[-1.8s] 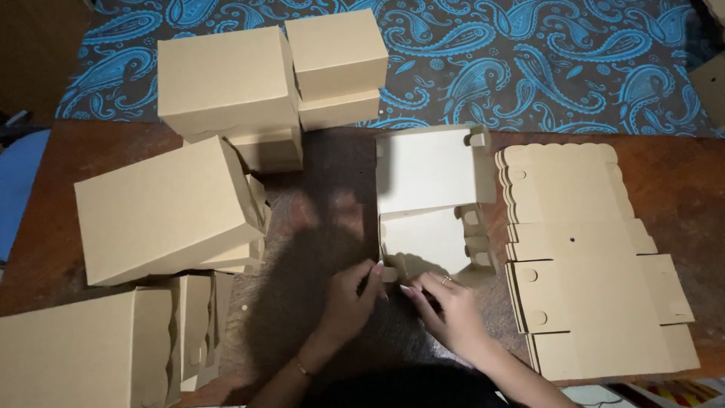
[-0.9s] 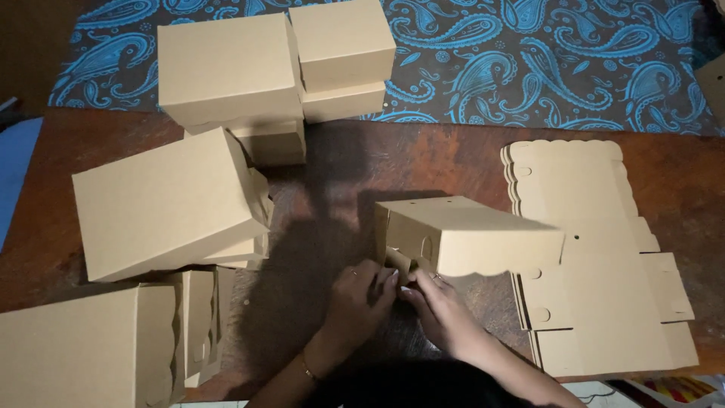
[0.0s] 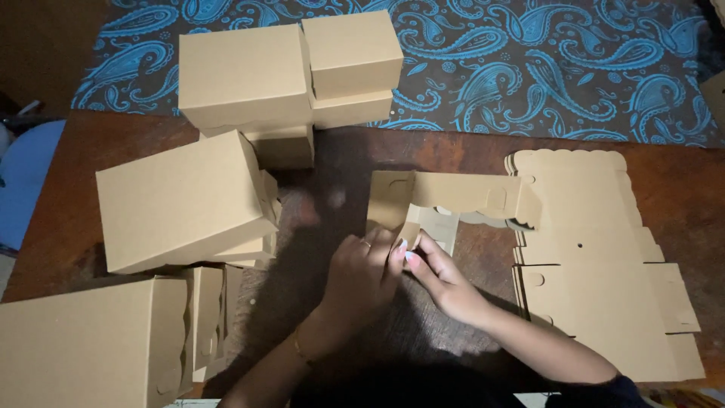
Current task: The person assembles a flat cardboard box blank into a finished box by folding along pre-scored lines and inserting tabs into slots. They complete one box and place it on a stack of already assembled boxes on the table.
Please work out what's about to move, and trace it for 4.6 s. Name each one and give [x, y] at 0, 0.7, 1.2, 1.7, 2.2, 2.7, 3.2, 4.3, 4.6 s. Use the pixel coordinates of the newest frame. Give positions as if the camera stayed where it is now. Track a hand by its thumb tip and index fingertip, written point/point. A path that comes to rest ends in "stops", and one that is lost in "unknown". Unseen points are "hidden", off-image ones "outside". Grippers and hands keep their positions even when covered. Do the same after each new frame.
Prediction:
small brown cardboard box with scalloped lid: [447, 212] [454, 227] [451, 229] [442, 227] [438, 226] [436, 217] [435, 205] [435, 215] [424, 209]
left hand: [405, 249]/[397, 240] [411, 272]/[385, 245] [392, 261]/[381, 262] [393, 261]/[385, 258] [395, 259]/[387, 263] [399, 254]/[385, 248] [393, 254]/[384, 229] [400, 254]/[386, 254] [401, 254]/[388, 258]
right hand: [408, 251]/[391, 244] [408, 259]/[395, 240] [401, 267]/[388, 255] [405, 264]/[389, 240] [404, 263]/[389, 241] [403, 248]/[396, 249] [406, 242]/[403, 244] [409, 235]/[398, 243] [402, 247]/[388, 237]

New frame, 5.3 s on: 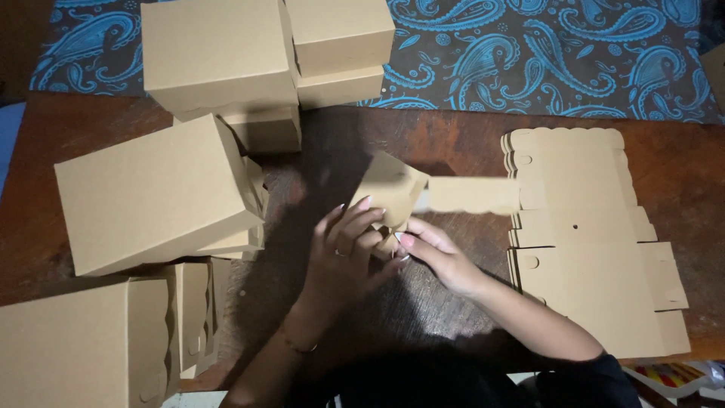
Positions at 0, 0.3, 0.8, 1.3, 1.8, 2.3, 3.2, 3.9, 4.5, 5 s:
small brown cardboard box with scalloped lid: [424, 201] [427, 209] [452, 235] [473, 246] [480, 247] [485, 235] [416, 227] [414, 226] [419, 242] [412, 249]
left hand: [407, 259]/[383, 236] [404, 256]/[393, 226] [402, 266]/[391, 238] [399, 259]/[394, 233] [401, 258]/[396, 229] [403, 251]/[400, 225] [359, 280]/[340, 292] [359, 239]/[330, 211] [348, 242]/[359, 217] [333, 249]/[341, 219]
right hand: [396, 236]/[377, 225] [398, 243]/[390, 246] [397, 257]/[389, 233] [399, 261]/[392, 253] [397, 261]/[390, 247] [398, 248]/[400, 245] [411, 290]/[399, 268] [475, 207]/[475, 193] [486, 236]/[469, 209] [480, 244]/[481, 226]

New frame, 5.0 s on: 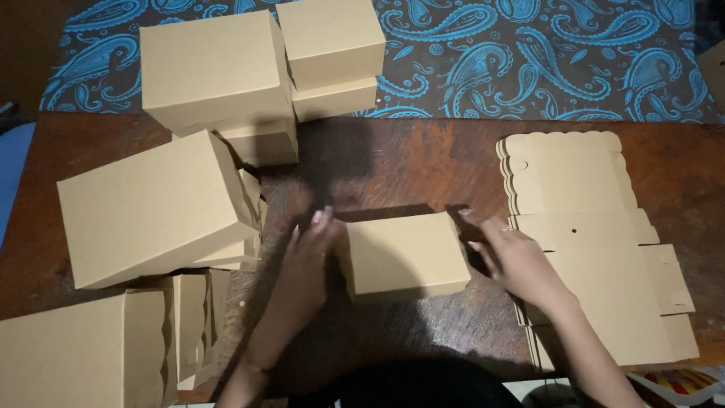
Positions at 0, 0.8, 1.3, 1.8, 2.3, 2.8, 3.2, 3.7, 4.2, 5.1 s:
small brown cardboard box with scalloped lid: [406, 256] [415, 275] [404, 279] [409, 272] [421, 200] [408, 185] [401, 177] [391, 177] [398, 173] [396, 172]
left hand: [328, 258]/[334, 228] [345, 276]/[361, 253] [340, 291]/[358, 267] [373, 327]/[368, 265] [396, 215]/[371, 176] [389, 183]/[375, 153] [367, 174]/[362, 161] [332, 166]/[344, 164] [383, 201]/[350, 157] [380, 200]/[335, 157]
right hand: [475, 250]/[475, 232] [461, 282]/[443, 244] [476, 307]/[435, 266] [450, 296]/[450, 243] [423, 239]/[457, 150] [416, 206]/[428, 132] [407, 215]/[417, 138] [403, 213]/[412, 152] [400, 206]/[440, 142] [418, 193]/[444, 159]

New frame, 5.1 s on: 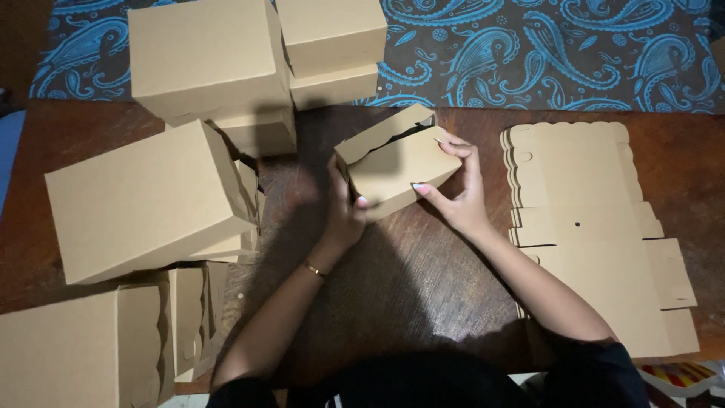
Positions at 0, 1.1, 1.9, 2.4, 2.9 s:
small brown cardboard box with scalloped lid: [398, 162] [394, 164] [380, 174] [399, 185] [418, 183]
left hand: [381, 191]/[336, 146] [382, 191]/[342, 152] [320, 168]/[341, 156] [361, 183]/[341, 151] [405, 228]/[400, 171]
right hand: [420, 184]/[448, 149] [429, 183]/[443, 128] [447, 194]/[460, 124] [433, 177]/[434, 134] [436, 226]/[428, 158]

